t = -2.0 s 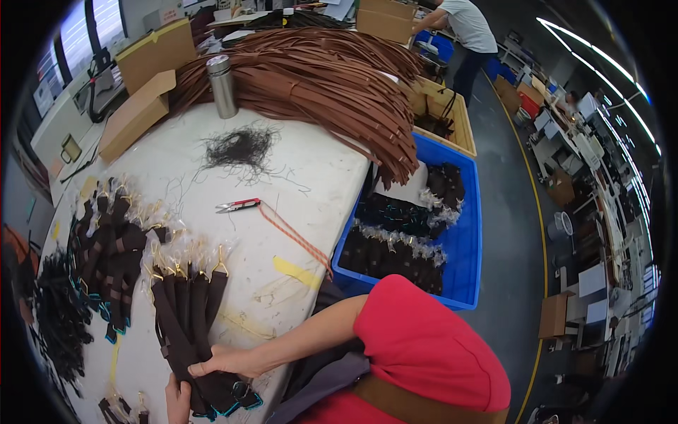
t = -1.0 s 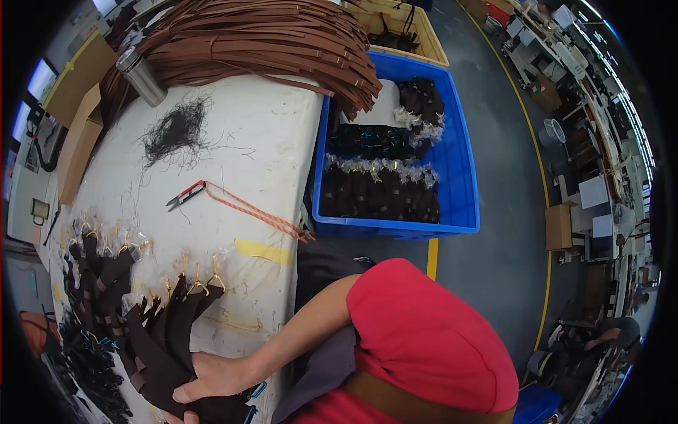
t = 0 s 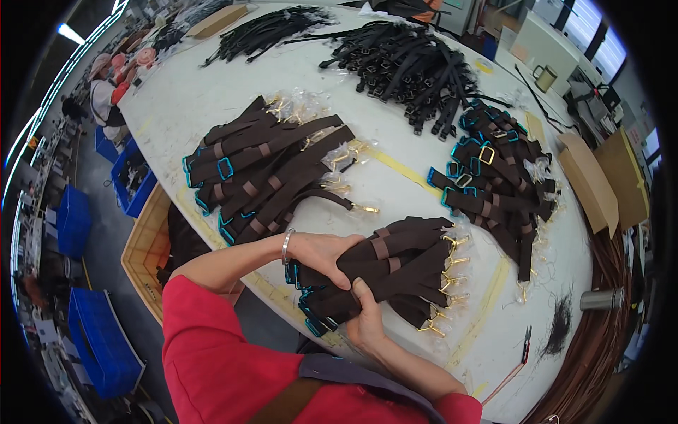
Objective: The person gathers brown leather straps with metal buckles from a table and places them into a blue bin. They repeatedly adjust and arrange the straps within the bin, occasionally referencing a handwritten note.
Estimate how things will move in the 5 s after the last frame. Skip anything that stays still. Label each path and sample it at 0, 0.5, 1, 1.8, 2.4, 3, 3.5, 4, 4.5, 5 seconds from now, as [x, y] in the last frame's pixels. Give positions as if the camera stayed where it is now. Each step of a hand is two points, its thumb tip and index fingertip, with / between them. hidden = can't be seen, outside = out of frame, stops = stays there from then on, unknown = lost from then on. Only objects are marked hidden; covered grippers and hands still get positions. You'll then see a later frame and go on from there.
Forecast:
bundle of brown straps with gold clasps: [383, 270] [322, 222] [300, 214] [286, 203] [293, 212] [282, 220] [269, 322] outside outside outside
pile of brown straps with teal buckles: [265, 170] [265, 170] [272, 175] [255, 208] [265, 212] [257, 208] [265, 266] hidden hidden hidden
left hand: [345, 289]/[363, 246] [279, 243]/[277, 198] [237, 130]/[236, 138] [227, 173]/[246, 188] [229, 207]/[254, 215] [226, 212]/[255, 228] [218, 282]/[247, 296] outside outside unknown
right hand: [358, 281]/[352, 272] [305, 249]/[307, 244] [334, 259]/[336, 256] [328, 219]/[333, 234] [305, 227]/[311, 246] [273, 236]/[275, 237] [226, 370]/[252, 339] outside outside unknown

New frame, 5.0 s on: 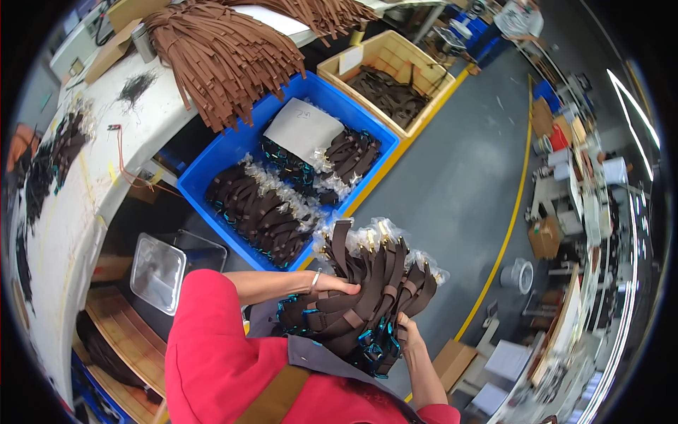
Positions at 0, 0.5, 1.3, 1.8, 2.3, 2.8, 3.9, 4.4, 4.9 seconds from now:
bundle of brown straps with gold clasps: [366, 297] [369, 194] [324, 153] [335, 151] [329, 149] [332, 152] [325, 149] [324, 143] [326, 143]
right hand: [396, 316]/[382, 313] [398, 191]/[391, 207] [325, 139]/[330, 144] [337, 131]/[329, 129] [354, 139]/[332, 126] [356, 143]/[334, 131] [340, 137]/[334, 132] [342, 127]/[338, 124] [336, 137]/[322, 129]

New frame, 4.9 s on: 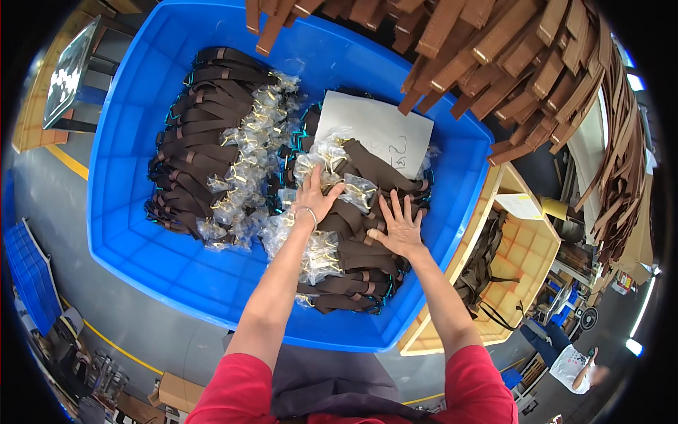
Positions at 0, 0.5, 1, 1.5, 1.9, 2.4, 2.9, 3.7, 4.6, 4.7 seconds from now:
bundle of brown straps with gold clasps: [350, 225] [354, 229] [354, 229] [354, 229] [354, 229] [345, 233] [340, 241] [346, 232] stops
white handwritten paper note: [377, 129] [378, 129] [388, 136] [410, 130] [403, 113] stops
left hand: [339, 189]/[314, 164] [326, 187]/[301, 162] [325, 187]/[305, 161] [321, 191]/[302, 165] [314, 189]/[295, 168] [299, 245]/[278, 237] [294, 259]/[274, 250] [312, 261]/[280, 253] [146, 271]/[151, 265] [140, 264]/[145, 259]
right hand: [371, 232]/[382, 199] [419, 145]/[423, 141] [429, 158]/[428, 151] [475, 145]/[473, 143] [454, 156]/[463, 148] [356, 261]/[368, 228] [358, 311]/[353, 292] [370, 298]/[356, 279] [284, 319]/[290, 309] [248, 301]/[252, 294]

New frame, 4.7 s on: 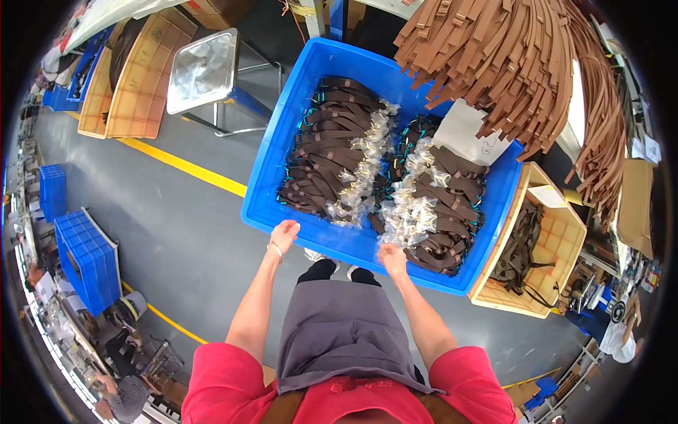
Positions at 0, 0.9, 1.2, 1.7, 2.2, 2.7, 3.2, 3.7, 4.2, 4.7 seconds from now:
small bundle of brown straps with gold clasps: [334, 151] [333, 157] [333, 161] [331, 175] [328, 189] [341, 197] [432, 169] [455, 173] [459, 169] [461, 165]
single brown strap with teal buckle: hidden hidden hidden hidden hidden hidden hidden hidden [379, 195] [450, 242]
left hand: [297, 224]/[295, 223] [329, 135]/[324, 108] [333, 140]/[328, 119] [330, 160]/[317, 147] [325, 199]/[315, 177] [338, 213]/[321, 189] [459, 206]/[444, 190] [474, 217]/[466, 215] [399, 201]/[395, 183] [438, 249]/[432, 253]
right hand: [380, 250]/[381, 247] [310, 200]/[310, 210] [316, 197]/[311, 204] [326, 201]/[313, 201] [336, 201]/[326, 192] [361, 211]/[347, 199] [463, 167]/[452, 167] [473, 163]/[482, 156] [462, 205]/[469, 180] [473, 204]/[469, 183]

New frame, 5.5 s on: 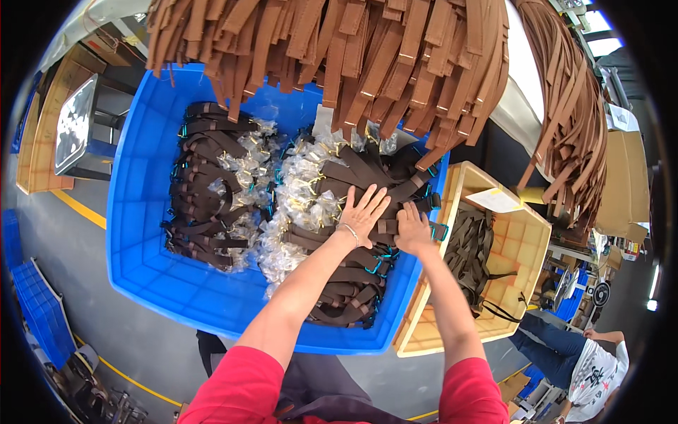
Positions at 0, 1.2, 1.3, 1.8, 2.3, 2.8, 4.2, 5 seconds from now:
white handwritten paper note: [334, 122] [334, 122] [334, 122] [334, 122] [334, 122] [351, 125] [496, 404] [391, 336]
single brown strap with teal buckle: [392, 227] [375, 235] stops
right hand: [402, 228]/[401, 217] [397, 142]/[401, 135] [397, 142]/[399, 136] [423, 157]/[424, 156] [372, 174]/[385, 162] [362, 198]/[381, 170] [446, 342]/[445, 317] [393, 369]/[393, 361]

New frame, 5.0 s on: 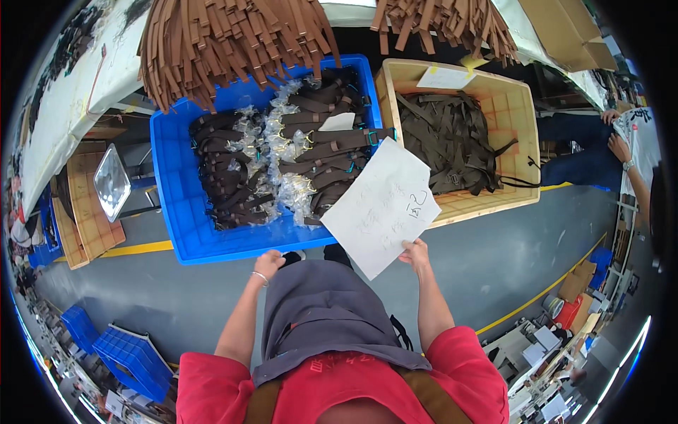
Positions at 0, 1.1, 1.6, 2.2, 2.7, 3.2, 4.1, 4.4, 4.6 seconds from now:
white handwritten paper note: [381, 208] [402, 227] [405, 221] [401, 218] [411, 213] [429, 179] [419, 174] [395, 162] [398, 159]
single brown strap with teal buckle: [344, 141] [350, 139] [347, 137] [329, 140] hidden hidden hidden hidden hidden
left hand: [284, 260]/[279, 254] [331, 149]/[339, 130] [329, 146]/[316, 137] [311, 144]/[308, 129] [357, 140]/[356, 119] [331, 139]/[334, 122] [326, 122]/[318, 108] [295, 161]/[283, 157] [289, 181]/[283, 180]
right hand: [404, 244]/[404, 238] [417, 278]/[414, 277] [415, 268]/[411, 271] [415, 258]/[409, 270] [422, 266]/[417, 273] [421, 237]/[417, 239] [413, 231]/[410, 231] [404, 217]/[401, 218] [397, 213]/[398, 213]

